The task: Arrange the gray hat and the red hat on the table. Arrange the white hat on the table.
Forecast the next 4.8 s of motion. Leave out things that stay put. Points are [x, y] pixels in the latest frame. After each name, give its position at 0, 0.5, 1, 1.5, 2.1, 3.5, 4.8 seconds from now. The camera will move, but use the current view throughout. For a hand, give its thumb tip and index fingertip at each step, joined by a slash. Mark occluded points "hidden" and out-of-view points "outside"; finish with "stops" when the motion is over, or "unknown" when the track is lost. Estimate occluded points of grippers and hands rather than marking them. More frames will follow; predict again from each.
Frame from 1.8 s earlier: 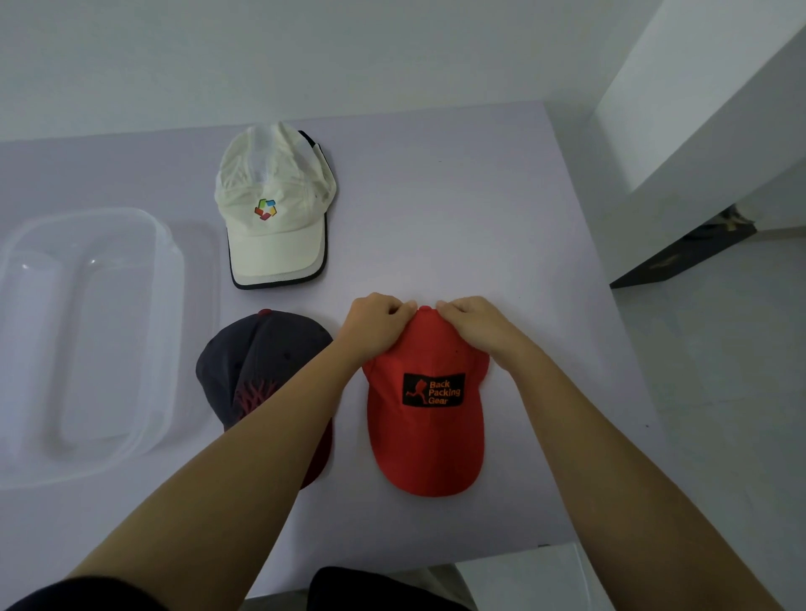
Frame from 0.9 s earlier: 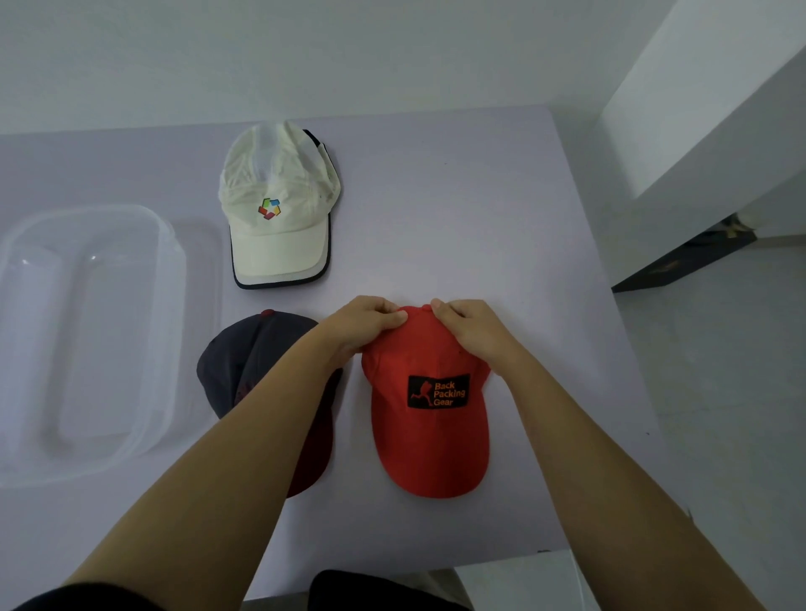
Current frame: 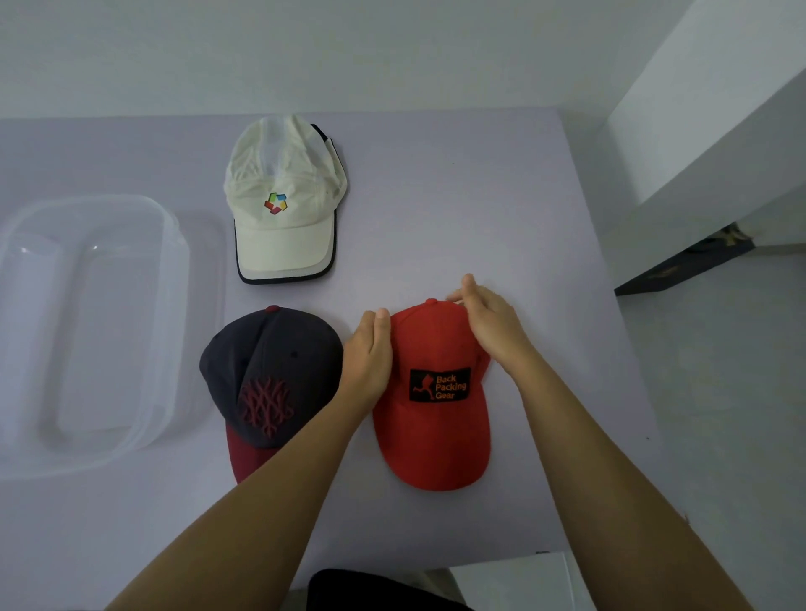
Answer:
white cap with colorful star logo: [285, 202] [285, 202] [285, 202] [285, 202] [285, 202] [235, 144] [203, 165]
left hand: [382, 308]/[392, 338] [380, 307]/[387, 331] [354, 354]/[349, 340] [358, 342]/[358, 331] [241, 239]/[248, 224] [247, 219]/[190, 129] [198, 272]/[150, 152]
right hand: [466, 277]/[450, 310] [478, 315]/[470, 351] [512, 345]/[499, 338] [503, 333]/[495, 327] [331, 259]/[339, 226] [261, 208]/[266, 132] [213, 241]/[234, 141]

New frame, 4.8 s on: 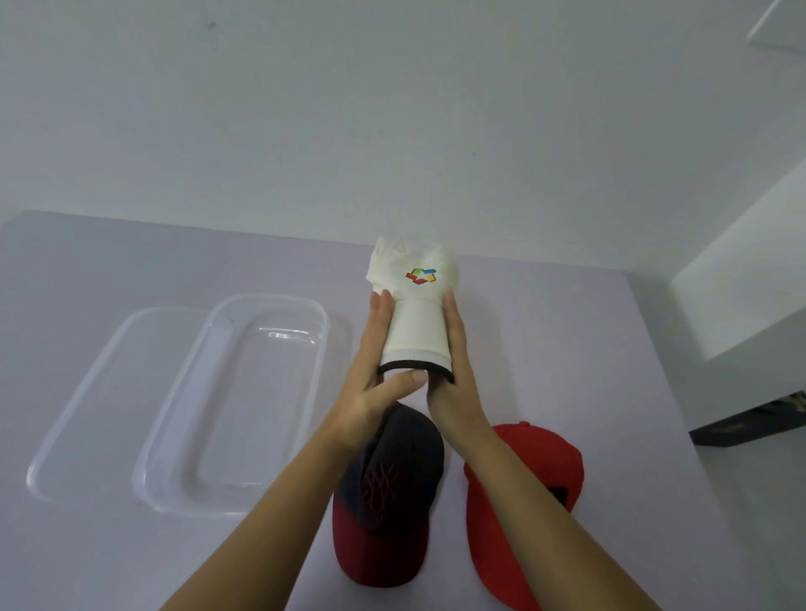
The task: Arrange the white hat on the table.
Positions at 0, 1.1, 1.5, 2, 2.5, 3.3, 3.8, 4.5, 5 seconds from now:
white cap with colorful star logo: [416, 302] [432, 294] [435, 319] [445, 333] [426, 340] [418, 374] [418, 384] [425, 377] [422, 388]
left hand: [428, 376]/[396, 294] [377, 253]/[410, 293] [405, 287]/[430, 316] [382, 288]/[436, 294] [374, 300]/[419, 292] [367, 335]/[372, 337] [364, 343]/[362, 344] [356, 292]/[371, 305] [373, 297]/[391, 316]
right hand: [412, 352]/[442, 292] [447, 362]/[459, 290] [513, 293]/[451, 289] [495, 306]/[447, 302] [486, 309]/[438, 300] [491, 326]/[486, 312] [469, 326]/[458, 323] [505, 310]/[485, 310] [467, 321]/[463, 315]

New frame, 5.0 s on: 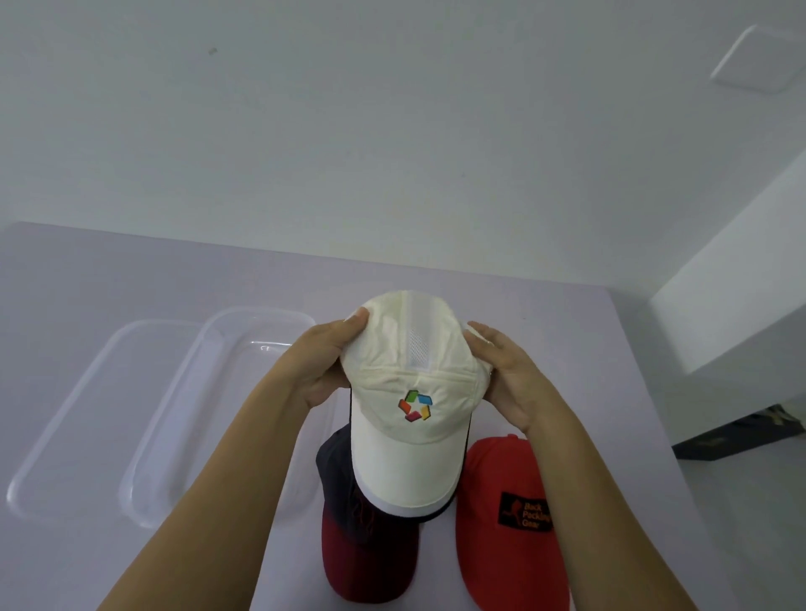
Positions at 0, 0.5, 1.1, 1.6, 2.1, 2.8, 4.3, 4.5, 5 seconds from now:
white cap with colorful star logo: [413, 399] [416, 388] [412, 310] [392, 323] [405, 319] [407, 346] [428, 361] stops
left hand: [367, 310]/[383, 328] [366, 292]/[389, 313] [371, 240]/[382, 246] [375, 233]/[354, 267] [383, 262]/[375, 269] [399, 271]/[393, 276] [407, 288]/[402, 308] [399, 303]/[394, 315] [398, 304]/[397, 320]
right hand: [457, 334]/[453, 328] [480, 325]/[478, 352] [479, 268]/[469, 290] [437, 274]/[445, 295] [455, 258]/[456, 255] [454, 271]/[451, 285] [463, 295]/[457, 316] [470, 308]/[472, 333] [470, 311]/[467, 329]

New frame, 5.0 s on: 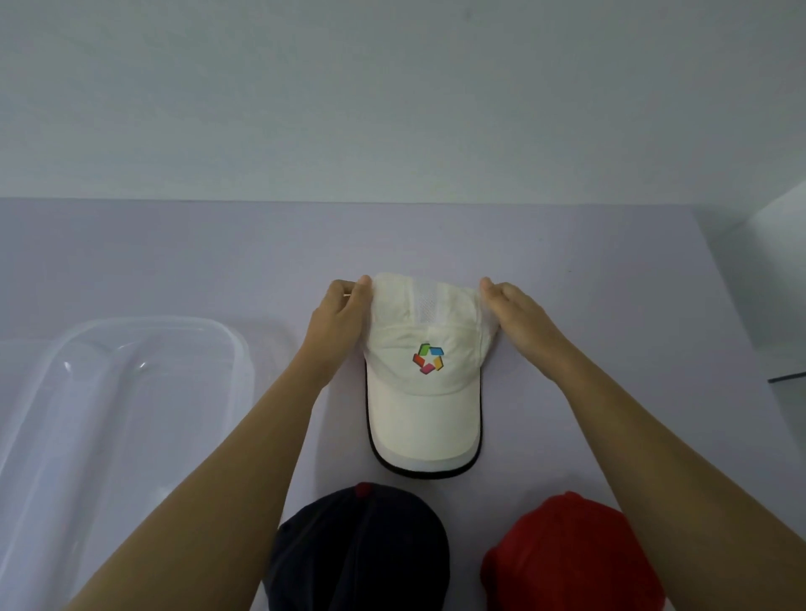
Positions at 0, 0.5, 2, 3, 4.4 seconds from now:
left hand: [365, 279]/[368, 303] [385, 279]/[376, 294] [414, 255]/[400, 303] [397, 263]/[384, 300] [365, 298]/[359, 294]
right hand: [483, 280]/[480, 307] [459, 276]/[449, 286] [440, 261]/[436, 298] [463, 263]/[486, 300] [483, 279]/[479, 294]

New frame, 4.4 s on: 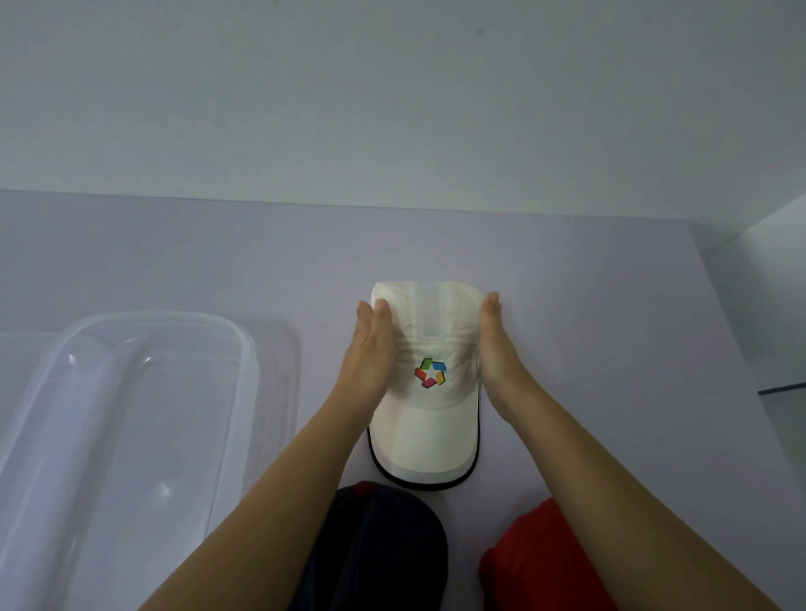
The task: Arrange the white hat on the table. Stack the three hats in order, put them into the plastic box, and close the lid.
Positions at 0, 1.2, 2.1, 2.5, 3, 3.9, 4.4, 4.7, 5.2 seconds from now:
red cap with black patch: [544, 569] [544, 569] [544, 569] [544, 569] [544, 569] [544, 569] [544, 569] [544, 569] [553, 610]
gray cap with maroon brim: [378, 557] [378, 557] outside outside outside [115, 534] [111, 520] stops
white cap with colorful star logo: [427, 379] [420, 377] [414, 366] stops
left hand: [374, 300]/[367, 296] [369, 263]/[387, 279] [340, 608]/[336, 551] outside outside [79, 490]/[113, 440] [314, 435]/[308, 354] [542, 572]/[488, 482] outside/[576, 547]
right hand: [491, 285]/[483, 299] [460, 255]/[449, 270] outside/[388, 532] outside/[390, 608] outside/[113, 573] [104, 467]/[166, 399] [357, 458]/[388, 385] [611, 544]/[635, 476] outside/[608, 545]

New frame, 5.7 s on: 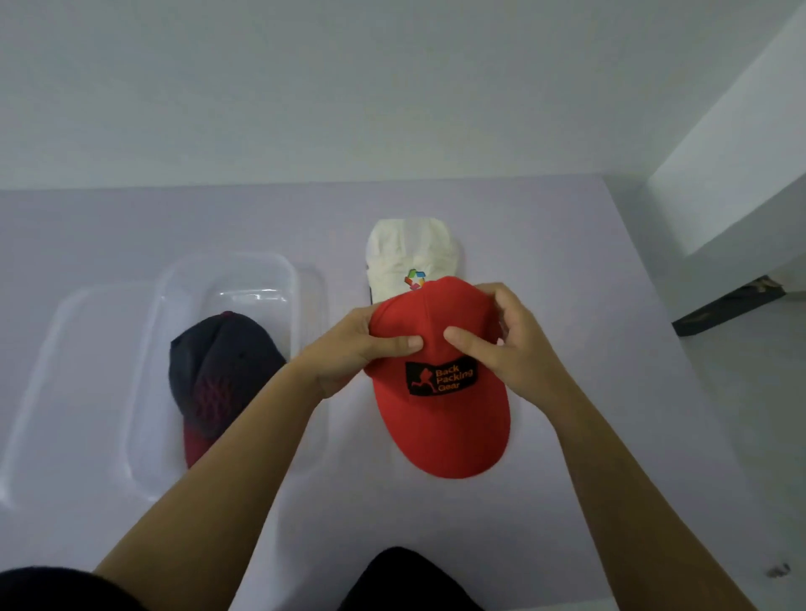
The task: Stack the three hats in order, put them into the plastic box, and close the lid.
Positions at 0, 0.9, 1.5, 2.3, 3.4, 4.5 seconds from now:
red cap with black patch: [440, 377] [95, 200] [195, 315] [216, 303] [201, 308] [201, 308]
gray cap with maroon brim: [220, 384] [222, 389] [174, 398] [194, 391] [193, 354] [193, 354]
white cap with colorful star logo: [412, 261] [412, 261] [412, 261] [412, 261] [412, 261] [389, 303]
left hand: [411, 346]/[421, 315] [72, 190]/[69, 149] [173, 331]/[194, 308] [181, 306]/[186, 290] [288, 265]/[269, 229] [371, 231]/[381, 249]
right hand: [437, 325]/[452, 291] [203, 360]/[235, 323] [168, 387]/[187, 341] [195, 338]/[250, 311] [376, 273]/[397, 245] [409, 232]/[408, 251]

